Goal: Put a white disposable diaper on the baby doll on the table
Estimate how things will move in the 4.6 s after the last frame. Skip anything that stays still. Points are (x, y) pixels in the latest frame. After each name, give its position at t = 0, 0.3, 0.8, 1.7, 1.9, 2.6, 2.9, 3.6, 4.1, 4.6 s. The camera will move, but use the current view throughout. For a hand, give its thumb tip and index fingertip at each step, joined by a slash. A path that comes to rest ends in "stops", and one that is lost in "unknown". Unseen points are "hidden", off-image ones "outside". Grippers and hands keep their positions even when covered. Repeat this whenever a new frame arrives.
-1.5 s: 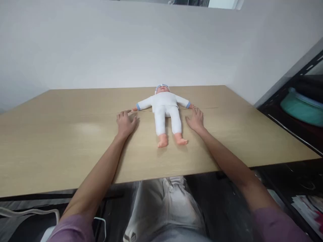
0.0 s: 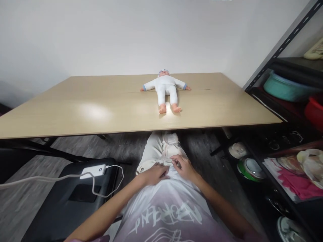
white disposable diaper: (171, 143) (171, 143) (171, 143) (171, 143) (171, 143) (171, 143) (169, 145) (179, 138) (171, 134) (169, 126)
left hand: (170, 177)/(165, 176) (169, 174)/(164, 175) (170, 170)/(166, 170) (169, 171)/(163, 171) (170, 172)/(164, 170) (166, 157)/(165, 158) (167, 153)/(165, 152) (175, 139)/(177, 135) (167, 134)/(167, 134) (165, 139)/(162, 135)
right hand: (174, 162)/(171, 160) (172, 162)/(168, 160) (175, 159)/(172, 158) (179, 159)/(178, 160) (180, 158)/(178, 159) (176, 148)/(177, 148) (170, 144)/(172, 145) (191, 144)/(196, 146) (178, 138)/(182, 132) (161, 125)/(162, 112)

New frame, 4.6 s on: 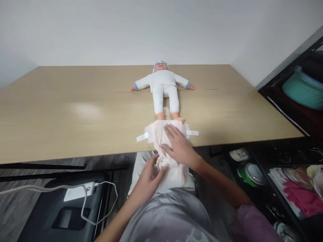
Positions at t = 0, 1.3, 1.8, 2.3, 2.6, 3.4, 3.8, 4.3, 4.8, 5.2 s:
baby doll in white outfit: (164, 83) hidden (155, 74) (159, 78) (161, 81) (160, 81) (161, 89) stops
white disposable diaper: (170, 149) (162, 120) (163, 111) (164, 103) (164, 103) (161, 99) (162, 92) (160, 86) (162, 93) (165, 97)
right hand: (160, 146)/(160, 128) (158, 123)/(157, 110) unknown

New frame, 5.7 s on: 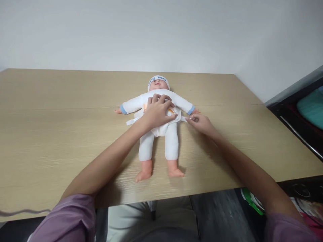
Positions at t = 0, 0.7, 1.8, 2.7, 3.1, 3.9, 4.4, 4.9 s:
white disposable diaper: (163, 124) (159, 125) (156, 125) (159, 122) (155, 124) (160, 120) stops
left hand: (176, 115)/(174, 108) (174, 117)/(173, 105) (137, 122)/(130, 124) (147, 106)/(145, 106) (144, 120)/(144, 120) (156, 135)/(152, 137) (155, 134)/(153, 136) (155, 134)/(146, 128)
right hand: (186, 119)/(191, 122) (165, 106)/(171, 110) (144, 114)/(146, 111) (150, 106)/(144, 100) (156, 117)/(150, 115) (166, 141)/(165, 136) (163, 139)/(167, 136) (168, 134)/(174, 128)

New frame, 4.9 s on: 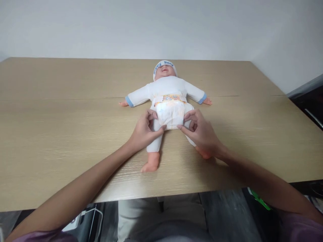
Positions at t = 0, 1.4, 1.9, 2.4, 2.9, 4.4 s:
baby doll in white outfit: (168, 94) (168, 94) (169, 95) (169, 97) (170, 97) outside
white disposable diaper: (170, 112) (171, 114) (170, 114) (171, 119) (174, 114) outside
left hand: (166, 127)/(156, 120) (166, 121)/(164, 121) (147, 107)/(143, 100) (147, 100)/(142, 90) (147, 98)/(142, 94) outside
right hand: (180, 126)/(187, 120) (182, 125)/(183, 124) (192, 108)/(194, 98) (186, 98)/(190, 85) (190, 97)/(192, 94) outside

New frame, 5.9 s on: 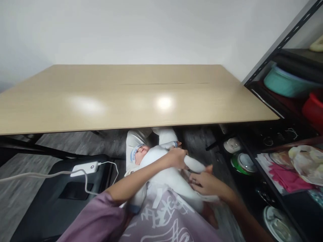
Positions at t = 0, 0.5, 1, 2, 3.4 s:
baby doll in white outfit: (157, 169) (151, 170) (151, 176) (154, 175) (162, 108)
white disposable diaper: (194, 182) (184, 177) (178, 161) (168, 135) hidden
left hand: (188, 169)/(187, 159) (177, 163)/(176, 156) (173, 179)/(178, 169) (166, 190)/(175, 177) (140, 107)/(135, 105)
right hand: (191, 185)/(191, 186) (193, 188)/(190, 176) unknown

